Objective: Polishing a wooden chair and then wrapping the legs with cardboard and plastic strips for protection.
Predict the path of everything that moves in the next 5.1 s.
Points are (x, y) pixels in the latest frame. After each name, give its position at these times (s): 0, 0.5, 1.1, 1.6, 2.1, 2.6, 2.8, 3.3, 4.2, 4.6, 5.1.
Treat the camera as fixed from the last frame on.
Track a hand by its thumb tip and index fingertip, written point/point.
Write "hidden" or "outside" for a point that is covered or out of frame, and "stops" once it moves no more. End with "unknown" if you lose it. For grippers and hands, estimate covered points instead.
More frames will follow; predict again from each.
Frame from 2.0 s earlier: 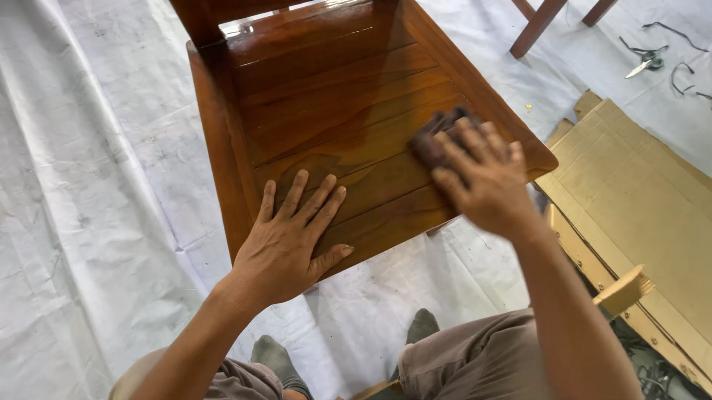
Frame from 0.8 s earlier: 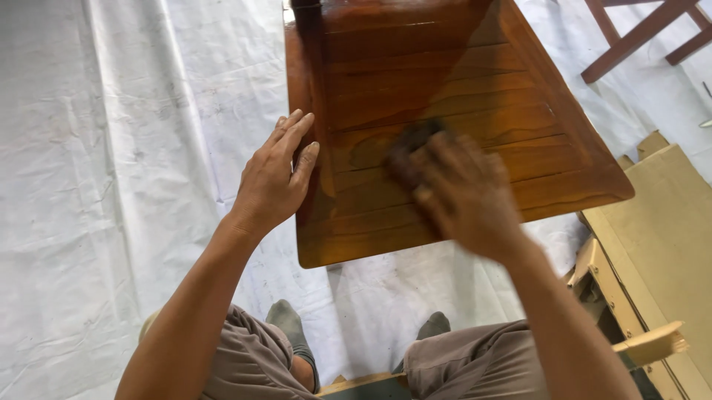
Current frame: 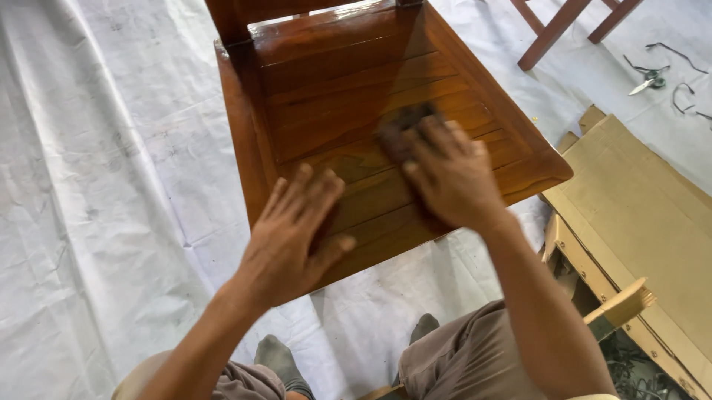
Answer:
dark brown polishing cloth: (409, 133) (471, 146) (508, 167) (489, 182) (463, 142) (385, 163) (413, 129) (266, 164) (378, 88) (415, 87) (340, 73)
left hand: (347, 238)/(332, 179) (357, 264)/(392, 215) (333, 257)/(386, 217) (332, 308)/(374, 266) (365, 298)/(368, 239) (290, 187)/(279, 149) (287, 184)/(277, 149) (222, 137)/(219, 120) (312, 162)/(288, 115) (313, 160)/(291, 116) (307, 150)/(286, 114)
right hand: (411, 168)/(411, 135) (463, 178)/(472, 145) (506, 163)/(516, 144) (468, 197)/(491, 152) (451, 143)/(464, 108) (384, 196)/(378, 145) (400, 138)/(406, 96) (238, 212)/(230, 158) (366, 87)/(372, 60) (405, 91)/(419, 55) (319, 87)/(329, 58)

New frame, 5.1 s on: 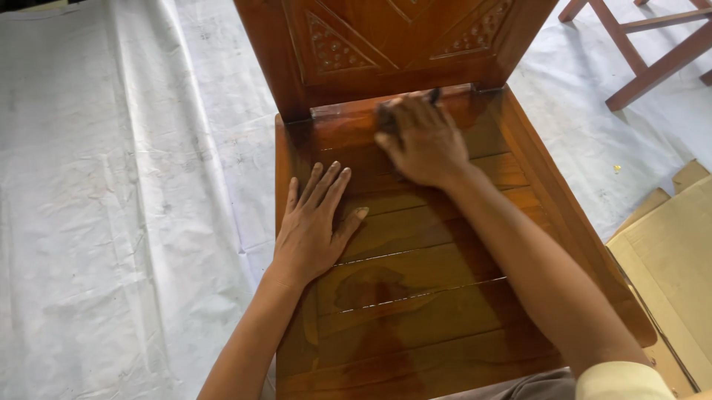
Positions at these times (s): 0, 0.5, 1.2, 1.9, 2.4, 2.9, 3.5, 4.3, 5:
dark brown polishing cloth: (405, 120) (366, 141) (499, 192) (400, 233) (468, 176) (444, 159) (452, 77) outside outside
left hand: (365, 213)/(346, 170) (366, 217)/(338, 163) (369, 215)/(345, 171) (363, 209)/(343, 170) (374, 219)/(357, 181) (422, 148)/(409, 143) (417, 154)/(408, 139) (414, 161)/(405, 135) (405, 160)/(382, 126)
right hand: (381, 134)/(394, 103) (359, 170)/(354, 129) (486, 220)/(485, 169) (392, 262)/(393, 209) (455, 191)/(466, 161) (436, 166)/(436, 144) (432, 109)/(447, 66) (419, 24)/outside (323, 42)/outside

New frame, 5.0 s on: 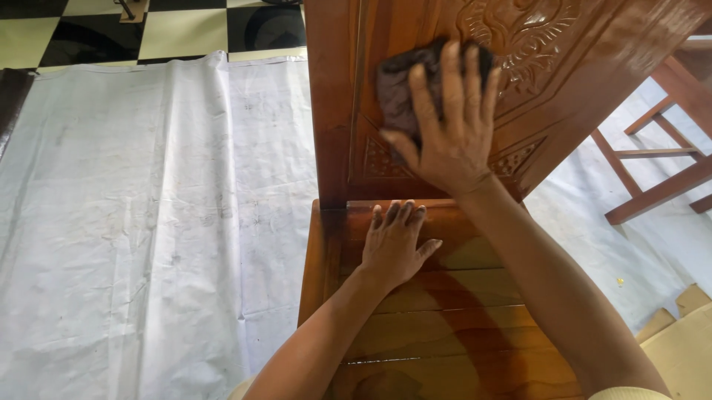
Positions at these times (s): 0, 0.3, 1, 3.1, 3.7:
dark brown polishing cloth: (423, 89) (353, 166) (459, 73) hidden (557, 23)
left hand: (440, 244)/(419, 207) (432, 241)/(412, 214) (424, 229)/(414, 205) (416, 230)/(407, 204) (418, 230)/(409, 206)
right hand: (385, 133)/(417, 68) (346, 204)/(332, 166) (433, 96)/(448, 52) unknown

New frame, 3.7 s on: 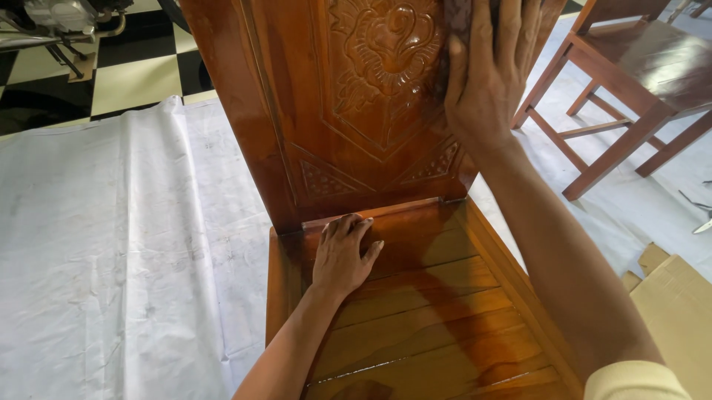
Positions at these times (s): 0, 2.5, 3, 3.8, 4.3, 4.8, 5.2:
dark brown polishing cloth: (467, 28) (507, 55) (503, 58) (475, 156) (403, 220) (418, 218) (349, 228)
left hand: (380, 243)/(368, 219) (379, 239)/(366, 217) (379, 238)/(367, 215) (378, 236)/(366, 212) (362, 216)/(359, 212) (334, 239)/(326, 224) (318, 279)/(295, 246)
right hand: (459, 46)/outside (528, 32)/(536, 18) (523, 30)/(529, 28) (473, 167)/(473, 148) (372, 249)/(381, 215) (393, 240)/(393, 210) (328, 253)/(331, 223)

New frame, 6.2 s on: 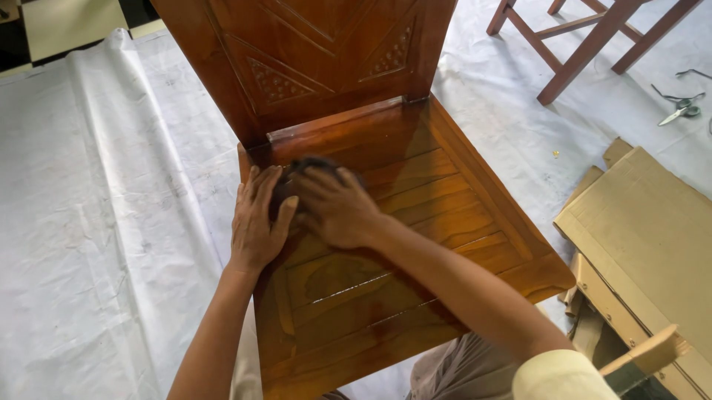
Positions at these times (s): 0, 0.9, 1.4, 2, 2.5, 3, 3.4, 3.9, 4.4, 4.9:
dark brown polishing cloth: (311, 187) (461, 177) (301, 266) (446, 212) (312, 298) (460, 234) (373, 294) (356, 273) (267, 290) (264, 250)
left hand: (292, 198)/(275, 167) (318, 282)/(300, 240) (297, 320)/(265, 282) (321, 339)/(295, 292) (311, 350)/(267, 293) (325, 341)/(305, 298) (321, 344)/(299, 299) (286, 352)/(256, 302) (273, 376)/(236, 329) (297, 358)/(263, 318)
right hand: (301, 218)/(295, 184) (441, 204)/(446, 168) (292, 318)/(280, 272) (417, 236)/(429, 200) (294, 356)/(284, 307) (425, 264)/(443, 222) (365, 354)/(361, 297) (336, 336)/(339, 273) (273, 341)/(250, 301) (270, 294)/(248, 251)

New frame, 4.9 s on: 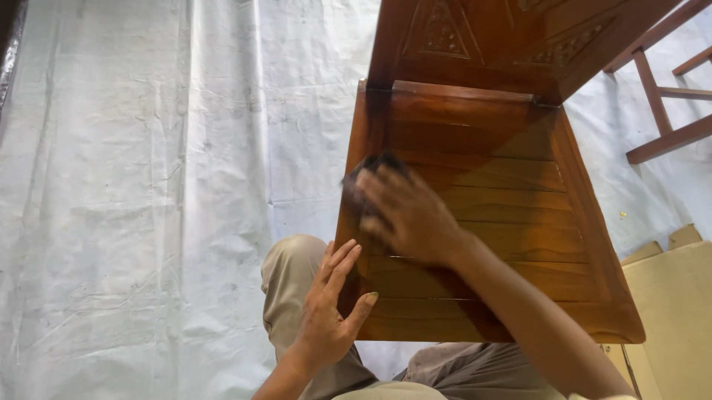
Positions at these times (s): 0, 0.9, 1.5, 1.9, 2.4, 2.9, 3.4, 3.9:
dark brown polishing cloth: (375, 187) (362, 154) (367, 139) (369, 106) (366, 150) (488, 122) (588, 249) (586, 259)
left hand: (374, 293)/(356, 246) (375, 295)/(360, 249) (376, 294)/(363, 249) (376, 294)/(365, 248) (378, 294)/(365, 251) (394, 298)/(385, 240) (428, 277)/(429, 216) (431, 272)/(429, 220)
right hand: (365, 227)/(359, 182) (352, 181)/(353, 143) (351, 169)/(358, 129) (348, 126)/(359, 92) (352, 178)/(357, 134) (464, 132)/(482, 103) (561, 267)/(586, 228) (555, 276)/(586, 243)

